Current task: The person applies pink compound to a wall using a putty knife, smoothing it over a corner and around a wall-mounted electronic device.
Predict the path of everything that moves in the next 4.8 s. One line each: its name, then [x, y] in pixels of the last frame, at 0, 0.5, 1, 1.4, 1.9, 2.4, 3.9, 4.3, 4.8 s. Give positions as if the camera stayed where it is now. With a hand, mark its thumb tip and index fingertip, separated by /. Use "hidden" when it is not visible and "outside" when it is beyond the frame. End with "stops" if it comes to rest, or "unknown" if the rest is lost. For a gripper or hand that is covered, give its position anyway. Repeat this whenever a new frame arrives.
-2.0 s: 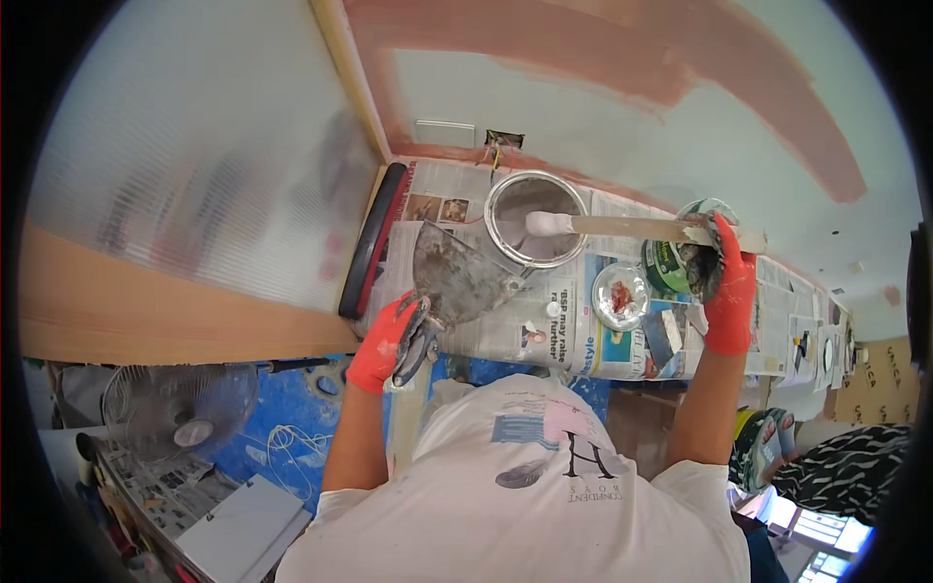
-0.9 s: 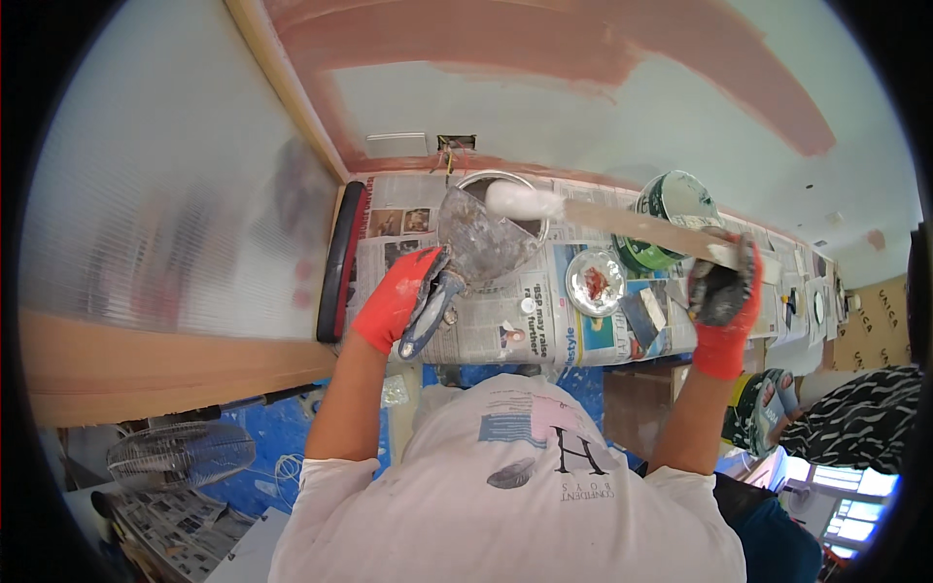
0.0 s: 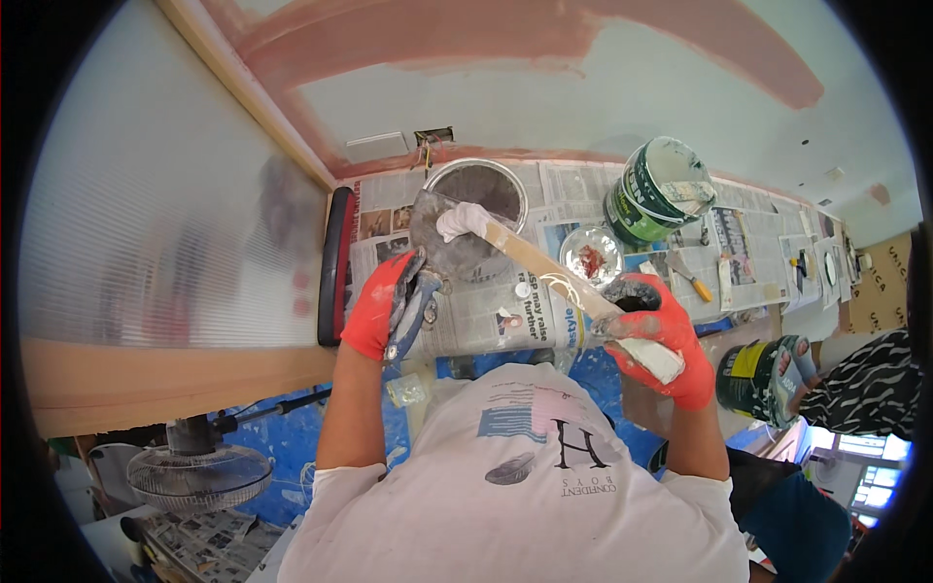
wide metal putty knife with blue-grey handle: [445, 248] [440, 249] [447, 248] [408, 190] [352, 214] [385, 225] [376, 224] [405, 214] [426, 204]
long wooden stirring stick: [554, 277] [553, 293] [629, 220] [544, 195] [488, 199] stops
black rectangular scraper with pale grip: [646, 289] [646, 289] [646, 289] [646, 289] [646, 289] [646, 289] [523, 174] [476, 215] [484, 218]
left hand: [410, 265]/[427, 268] [403, 268]/[416, 263] [411, 274]/[413, 254] [394, 241]/[369, 217] [337, 268]/[347, 234] [348, 235]/[392, 224] [363, 260]/[364, 240] [397, 259]/[392, 240] [424, 258]/[408, 233]
right hand: [610, 361]/[610, 329] [609, 373]/[604, 349] [710, 354]/[727, 276] [536, 203]/[533, 191] [605, 298]/[616, 276] [627, 312]/[636, 295] [545, 179]/[545, 138] [519, 262]/[475, 224] [535, 257]/[493, 225]

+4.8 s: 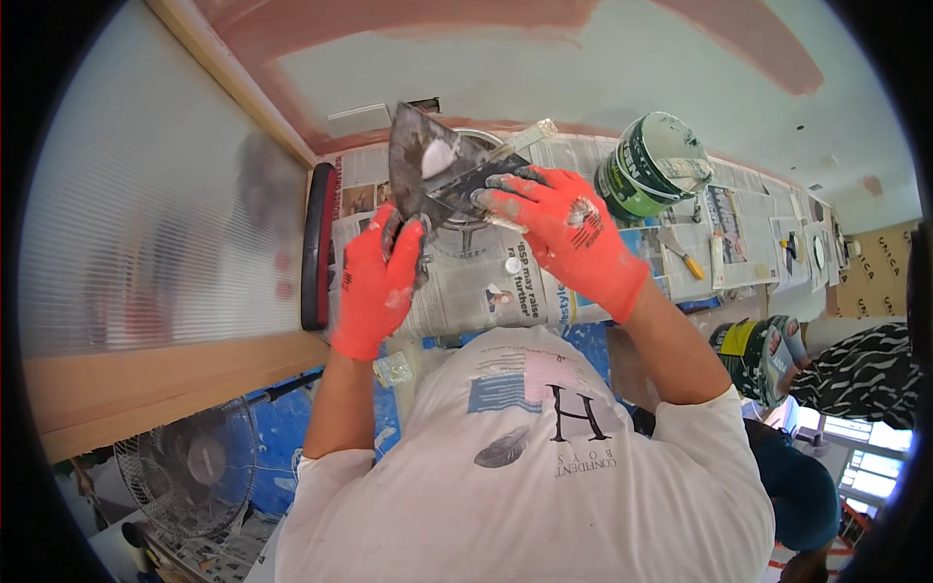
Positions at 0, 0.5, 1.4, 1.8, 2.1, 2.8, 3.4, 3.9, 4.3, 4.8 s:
wide metal putty knife with blue-grey handle: [418, 175] [327, 170] [352, 205] [357, 214] [402, 237] [391, 254] [405, 261] [451, 256] [446, 271] [495, 283]
black rectangular scraper with pale grip: [481, 189] [490, 169] [507, 195] [506, 189] [523, 182] [506, 200] [528, 178] [501, 231] [547, 262] [644, 275]
left hand: [417, 232]/[399, 206] [317, 214]/[318, 195] [342, 245]/[346, 226] [342, 242]/[357, 233] [364, 260]/[376, 248] [355, 297]/[363, 268] [377, 311]/[380, 272] [407, 298]/[420, 257] [387, 295]/[394, 257] [434, 312]/[455, 284]
right hand: [535, 231]/[491, 197] [530, 211]/[497, 164] [534, 227]/[503, 195] [537, 219]/[506, 188] [543, 212]/[525, 182] [526, 247]/[494, 213] [538, 203]/[526, 175] [525, 260]/[503, 226] [581, 290]/[556, 265] [646, 292]/[651, 268]

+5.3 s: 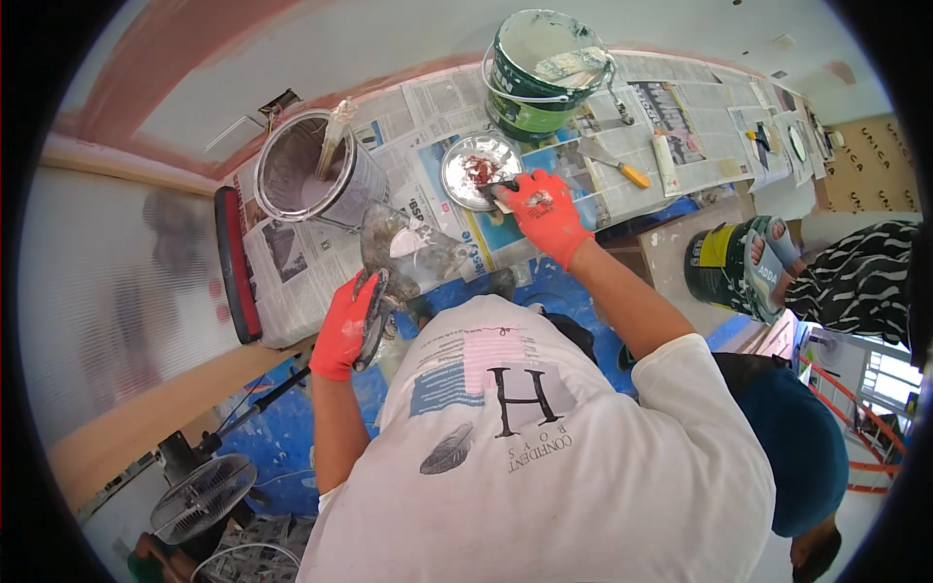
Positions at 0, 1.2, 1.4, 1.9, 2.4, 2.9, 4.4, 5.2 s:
wide metal putty knife with blue-grey handle: [402, 255] [428, 208] [427, 205] [454, 207] [496, 225] [527, 202] [741, 389] [794, 355]
black rectangular scraper with pale grip: [499, 194] [469, 214] [463, 222] [525, 201] [578, 236] [602, 223] [657, 445] [753, 480]
small putty knife with yellow handle: [621, 168] [621, 168] [621, 168] [621, 168] [621, 168] [606, 168] [694, 410] [769, 366]
left hand: [373, 298]/[379, 271] [423, 231]/[426, 216] [423, 231]/[422, 216] [427, 244]/[432, 225] [459, 237]/[471, 228] [504, 215]/[506, 237] [728, 388]/[718, 398] [787, 352]/[782, 358]
right hand: [513, 205]/[505, 194] [474, 248]/[464, 214] [477, 247]/[466, 212] [548, 229]/[531, 203] [602, 251]/[590, 230] [602, 186]/[618, 168] [691, 421]/[689, 404] [773, 457]/[773, 439]

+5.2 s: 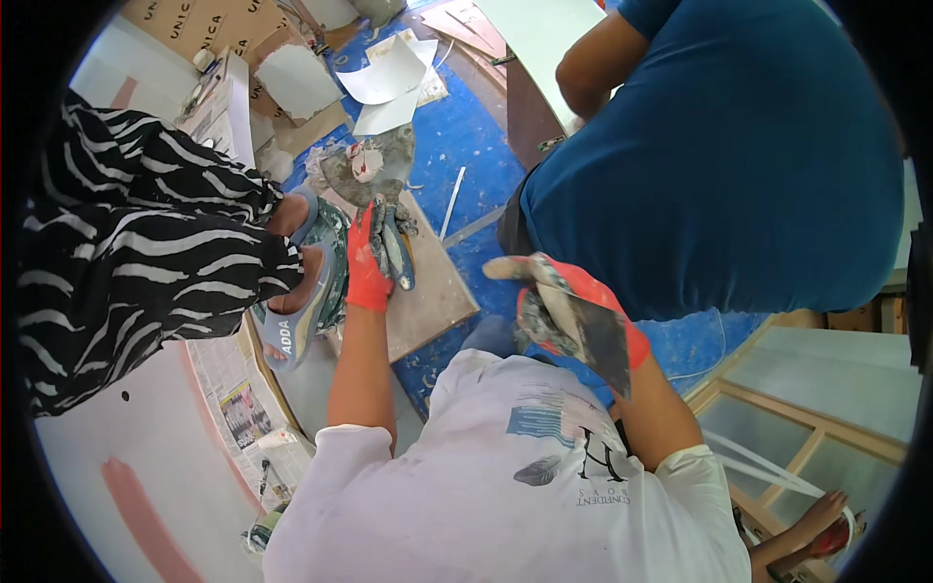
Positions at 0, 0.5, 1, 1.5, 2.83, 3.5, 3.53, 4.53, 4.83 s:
wide metal putty knife with blue-grey handle: [373, 178] [408, 165] [421, 135] [423, 142] [327, 99] [198, 187] [197, 191] [196, 235] [206, 233]
black rectangular scraper with pale grip: [595, 335] [562, 252] [467, 135] [483, 95] [467, 40] [343, 47] [337, 50] [191, 137] [194, 162]
small putty knife with yellow handle: [404, 245] hidden hidden hidden [345, 112] [232, 164] [231, 168] [213, 204] [224, 191]
left hand: [371, 206]/[387, 207] [403, 178]/[418, 177] [420, 142]/[434, 148] [414, 145]/[424, 148] [324, 108]/[336, 105] [208, 187]/[214, 181] [206, 192]/[212, 187] [206, 222]/[207, 230] [219, 212]/[216, 221]
right hand: [551, 257]/[505, 271] [536, 187]/[498, 193] [459, 114]/[466, 85] [490, 65]/[463, 77] [453, 28]/[444, 41] [323, 47]/[326, 59] [314, 53]/[318, 64] [174, 147]/[175, 152] [182, 179]/[181, 182]

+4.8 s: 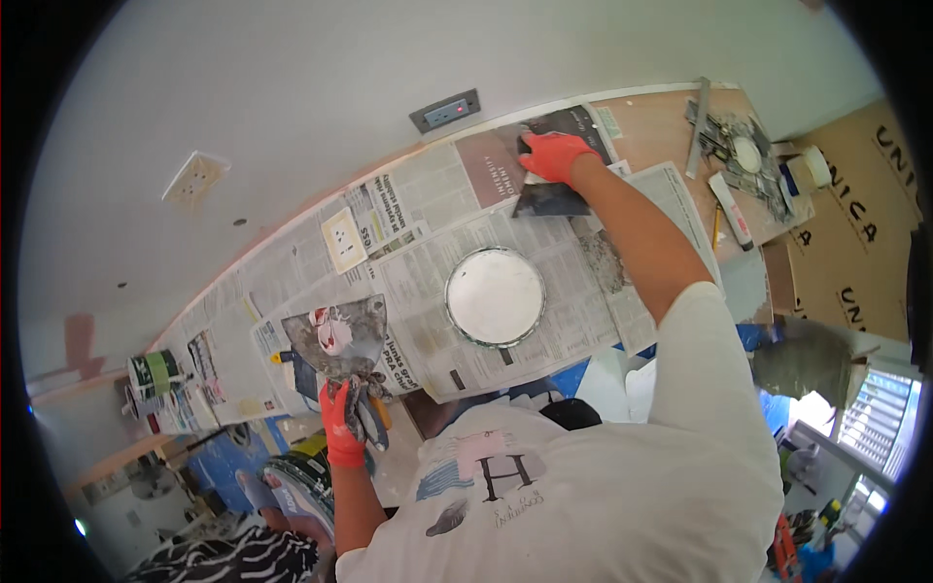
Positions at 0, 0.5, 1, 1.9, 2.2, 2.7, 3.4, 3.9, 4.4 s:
wide metal putty knife with blue-grey handle: [340, 345] [351, 341] [238, 411] [230, 376] [262, 360] [347, 306] [315, 320] [294, 325] [282, 314]
black rectangular scraper with pale grip: [554, 198] [522, 194] [434, 233] [434, 227] [434, 227] [434, 227] [434, 227] [434, 218] [431, 215]
small putty knife with yellow handle: [380, 410] [394, 401] [293, 422] [285, 401] [321, 398] [380, 366] [388, 351] stops
paintbrush with blue and yellow handle: [292, 359] [292, 359] [292, 359] [331, 194] [702, 111] [640, 236] stops
left hand: [356, 394]/[349, 377] [367, 391]/[360, 373] [255, 432]/[264, 415] [244, 404]/[255, 392] [272, 389]/[287, 381] [340, 334]/[353, 336] [318, 365]/[324, 346] [304, 363]/[311, 349] [294, 361]/[306, 342]
right hand: [525, 161]/[532, 142] [483, 168]/[487, 152] [420, 201]/[433, 187] [325, 207]/[328, 187] [684, 101]/[697, 96] [661, 193]/[676, 193] [448, 258]/[470, 224] [437, 226]/[445, 188] [455, 210]/[454, 187]

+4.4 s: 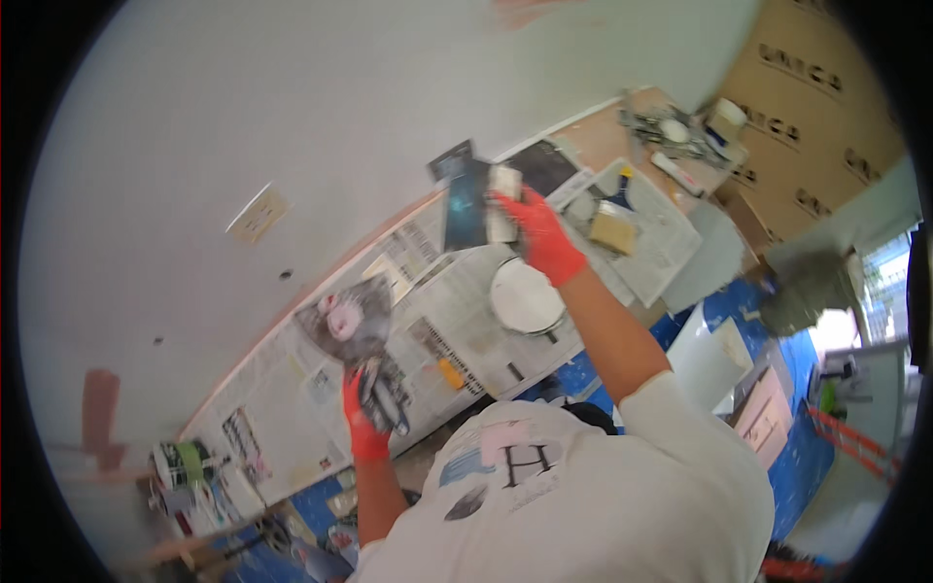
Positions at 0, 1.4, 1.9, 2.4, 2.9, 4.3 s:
wide metal putty knife with blue-grey handle: [351, 328] [503, 323] [590, 335] [579, 259] [571, 275] [545, 294]
black rectangular scraper with pale grip: [481, 206] [585, 376] [673, 302] [671, 246] [615, 285] [584, 290]
left hand: [367, 371]/[376, 355] [479, 376]/[483, 361] [570, 378]/[572, 370] [583, 335]/[588, 302] [586, 351]/[594, 316] [574, 362]/[566, 331]
right hand: [499, 196]/[492, 185] [635, 385]/[609, 399] [702, 318]/[688, 323] [668, 268]/[682, 234] [632, 289]/[636, 268] [599, 305]/[594, 287]

